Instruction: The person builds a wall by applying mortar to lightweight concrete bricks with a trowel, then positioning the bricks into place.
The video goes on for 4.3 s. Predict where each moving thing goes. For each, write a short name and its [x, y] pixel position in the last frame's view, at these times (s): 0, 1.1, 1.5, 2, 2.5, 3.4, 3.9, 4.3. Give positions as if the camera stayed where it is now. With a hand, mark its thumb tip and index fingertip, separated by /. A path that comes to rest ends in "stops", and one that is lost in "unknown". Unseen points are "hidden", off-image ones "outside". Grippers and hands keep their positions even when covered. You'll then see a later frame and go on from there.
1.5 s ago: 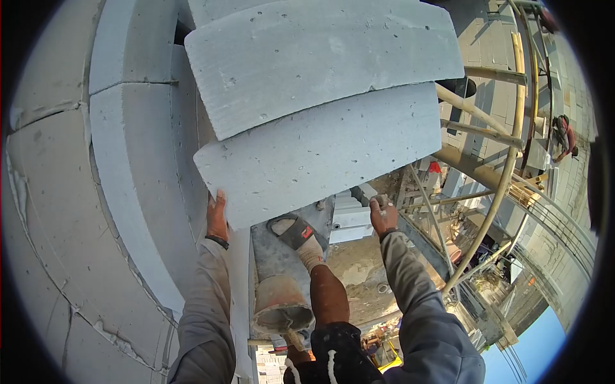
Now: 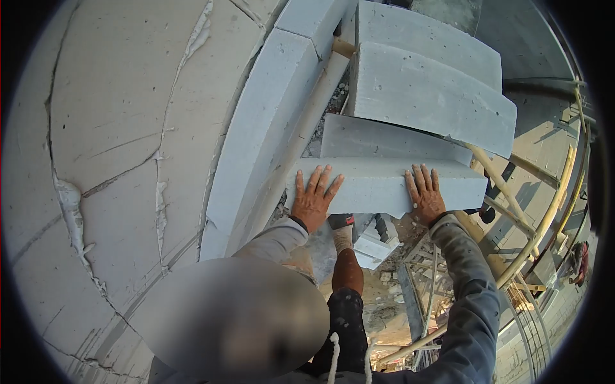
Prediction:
light grey concrete brick: [384, 184] outside [176, 378] [185, 364] [190, 355] [195, 344] [194, 331] [195, 333]
left hand: [329, 209]/[341, 176] outside [205, 366]/[210, 360] [187, 364]/[192, 353] [200, 359]/[203, 351] [206, 324]/[207, 318] stops
right hand: [413, 206]/[407, 171] outside outside/[161, 382] [185, 367]/[172, 366] [189, 358]/[176, 355] [196, 346]/[183, 345] stops

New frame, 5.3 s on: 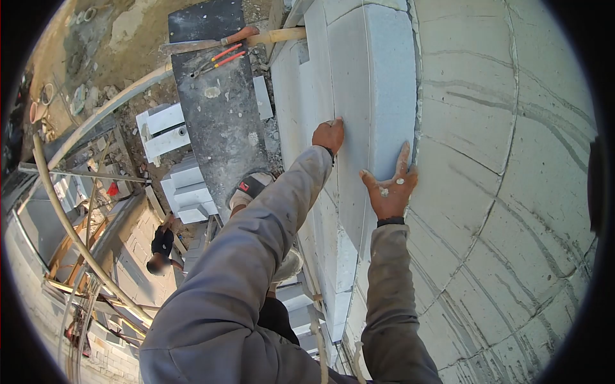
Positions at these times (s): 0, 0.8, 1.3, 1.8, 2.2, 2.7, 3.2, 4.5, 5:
light grey concrete brick: [375, 110] [369, 109] [366, 106] [368, 113] [366, 120] [362, 110] [368, 142] [359, 128] [359, 128]
claw hammer: hidden hidden hidden hidden hidden hidden hidden [284, 279] [295, 288]
left hand: [339, 119]/[337, 131] [341, 118]/[339, 133] [341, 118]/[339, 134] [340, 119]/[338, 133] [340, 121]/[336, 126] [341, 124]/[337, 127] [324, 154]/[323, 145] [307, 272]/[306, 264] [323, 263]/[314, 244]
right hand: [365, 175]/[409, 147] [360, 173]/[410, 148] [385, 163]/[406, 147] [381, 162]/[405, 148] [380, 162]/[403, 147] [381, 162]/[404, 147] [405, 181]/[417, 164] [275, 279]/[277, 281] [278, 293]/[273, 295]

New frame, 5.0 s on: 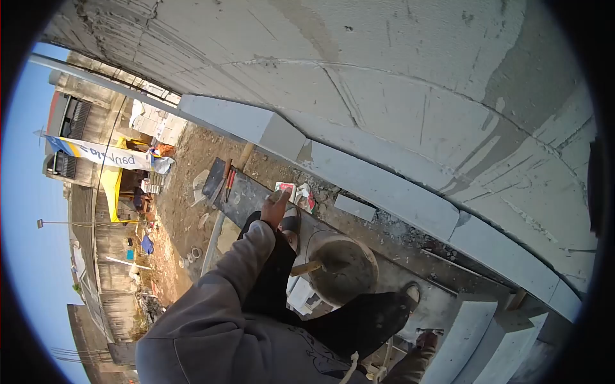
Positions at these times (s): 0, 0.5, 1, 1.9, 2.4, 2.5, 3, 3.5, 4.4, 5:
claw hammer: [410, 292] [336, 246] [273, 161] [287, 222] [200, 100] [222, 122] [221, 122] [170, 84] [202, 106] [201, 105]
left hand: [288, 193]/[281, 191] [222, 109]/[224, 128] [229, 118]/[232, 128] [221, 115]/[224, 126] [212, 112]/[216, 123] [210, 113]/[215, 126] [217, 117]/[221, 124] stops
right hand: [425, 328]/[423, 334] [329, 243]/[328, 251] [270, 163]/[267, 171] [280, 232]/[278, 237] [192, 124]/[197, 127] [215, 137]/[222, 137] [215, 135]/[223, 136] [165, 97]/[177, 100] [202, 106]/[217, 107] [201, 106]/[215, 109]

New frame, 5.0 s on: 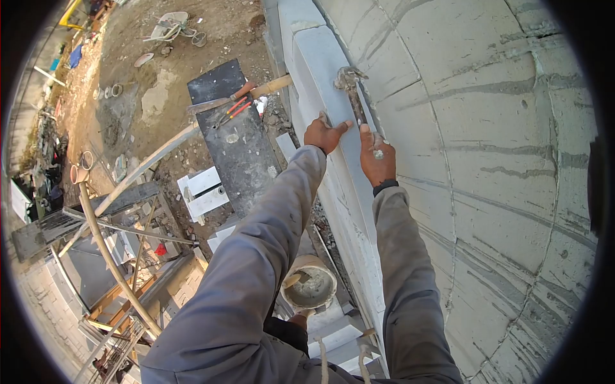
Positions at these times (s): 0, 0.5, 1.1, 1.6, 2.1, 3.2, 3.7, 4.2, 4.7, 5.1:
claw hammer: [357, 108] [370, 305] [331, 373] [274, 347] [275, 361] outside outside outside [360, 382] [363, 352]
left hand: [345, 124]/[327, 119] [343, 146]/[317, 134] [323, 279]/[300, 257] unknown
right hand: [365, 127]/[367, 142] [373, 330]/[364, 332] [328, 383]/outside [277, 361]/[268, 360] [288, 382]/[277, 379] outside outside outside outside [365, 371]/[369, 365]

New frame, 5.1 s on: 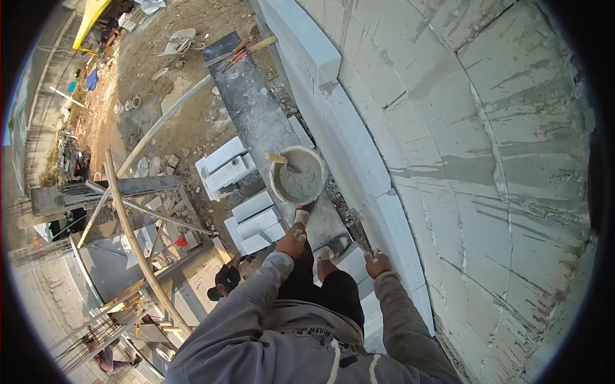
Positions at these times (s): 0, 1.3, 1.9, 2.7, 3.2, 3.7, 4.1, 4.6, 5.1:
claw hammer: [365, 240] [276, 135] stops
wooden-handled trowel: [284, 162] [281, 157] [308, 189] [304, 198] [303, 187] [345, 118] [344, 106] [359, 130] [383, 190]
left hand: [302, 232]/[300, 229] [305, 207]/[299, 205] [299, 220]/[294, 217] [298, 237]/[285, 232] [302, 242]/[289, 236] [301, 239]/[289, 233] [301, 239]/[289, 232] [304, 243]/[292, 235] [308, 250]/[296, 241]
right hand: [366, 252]/[374, 250] [269, 140]/[278, 146] [308, 198]/[315, 188] [304, 213]/[309, 209] [311, 200]/[314, 202] [340, 140]/[345, 139] [344, 127]/[351, 125] [355, 154]/[363, 149] [376, 211]/[385, 206]

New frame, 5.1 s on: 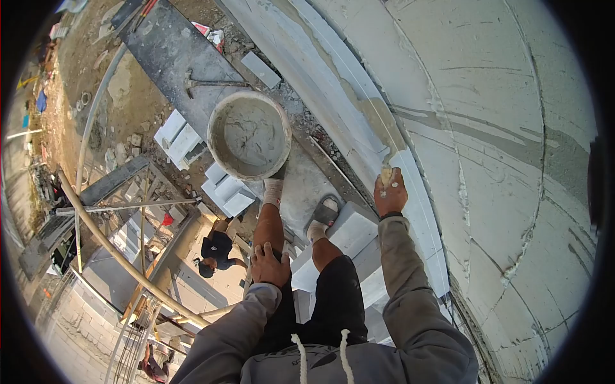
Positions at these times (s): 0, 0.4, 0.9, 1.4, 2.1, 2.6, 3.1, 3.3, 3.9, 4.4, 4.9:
wooden-handled trowel: [384, 139] [402, 168] [411, 192] [394, 181] [377, 210] [387, 201] [330, 99] [279, 36] [299, 40] [377, 147] [392, 221]
left hand: [285, 256]/[264, 243] [293, 261]/[273, 248] [295, 265]/[275, 253] [294, 265]/[275, 253] [290, 264]/[273, 249] [286, 258]/[270, 245] [275, 244]/[259, 231] [270, 235]/[256, 224] [269, 231]/[254, 221] [280, 242]/[266, 231] [290, 252]/[274, 241]
right hand: [379, 179]/[393, 168] [394, 205]/[405, 198] [400, 219]/[412, 213] [362, 192]/[379, 192] [349, 234]/[355, 229] [369, 211]/[370, 216] [296, 113]/[305, 120] [253, 51]/[264, 56] [293, 66]/[313, 53] [364, 172]/[379, 171] [374, 244]/[383, 243]

